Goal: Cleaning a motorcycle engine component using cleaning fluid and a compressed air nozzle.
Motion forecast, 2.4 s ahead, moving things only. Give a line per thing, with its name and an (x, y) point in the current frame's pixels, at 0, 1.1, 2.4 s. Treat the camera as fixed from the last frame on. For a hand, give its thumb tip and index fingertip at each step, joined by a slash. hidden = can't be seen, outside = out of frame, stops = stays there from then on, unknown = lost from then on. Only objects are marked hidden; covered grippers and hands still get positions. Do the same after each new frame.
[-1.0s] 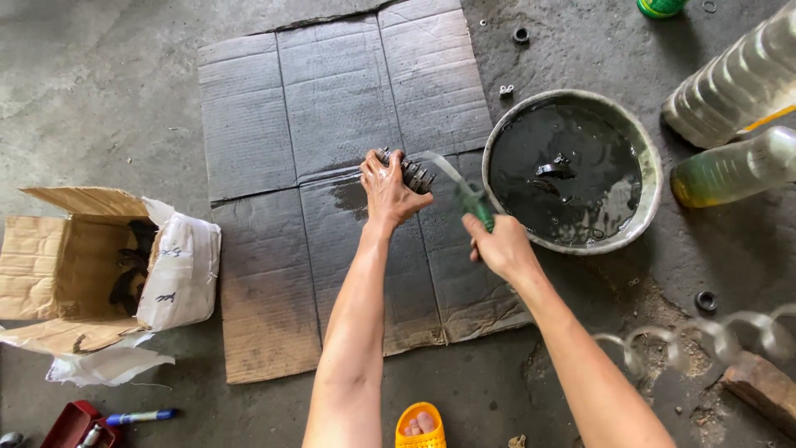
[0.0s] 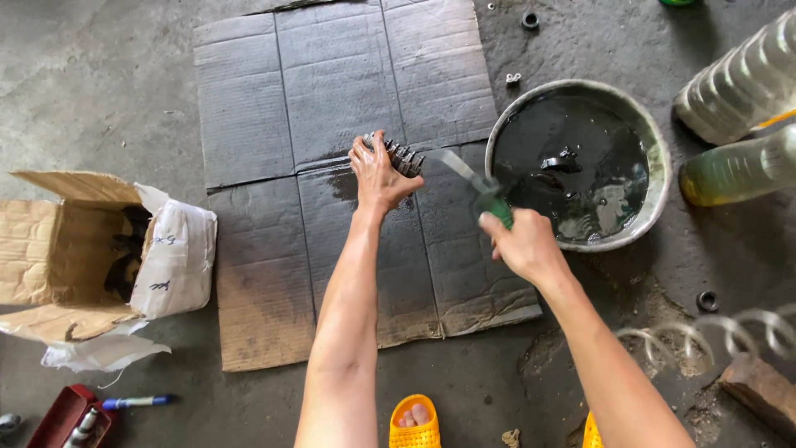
dark metal engine component: (398, 157) (384, 162) (376, 184)
green compressed air gun: (490, 199) (430, 216) (453, 205)
left hand: (423, 180)/(383, 133) (392, 145)/(378, 155) (387, 171)/(377, 163)
right hand: (480, 223)/(490, 253) (446, 239)/(460, 242) (455, 222)/(476, 230)

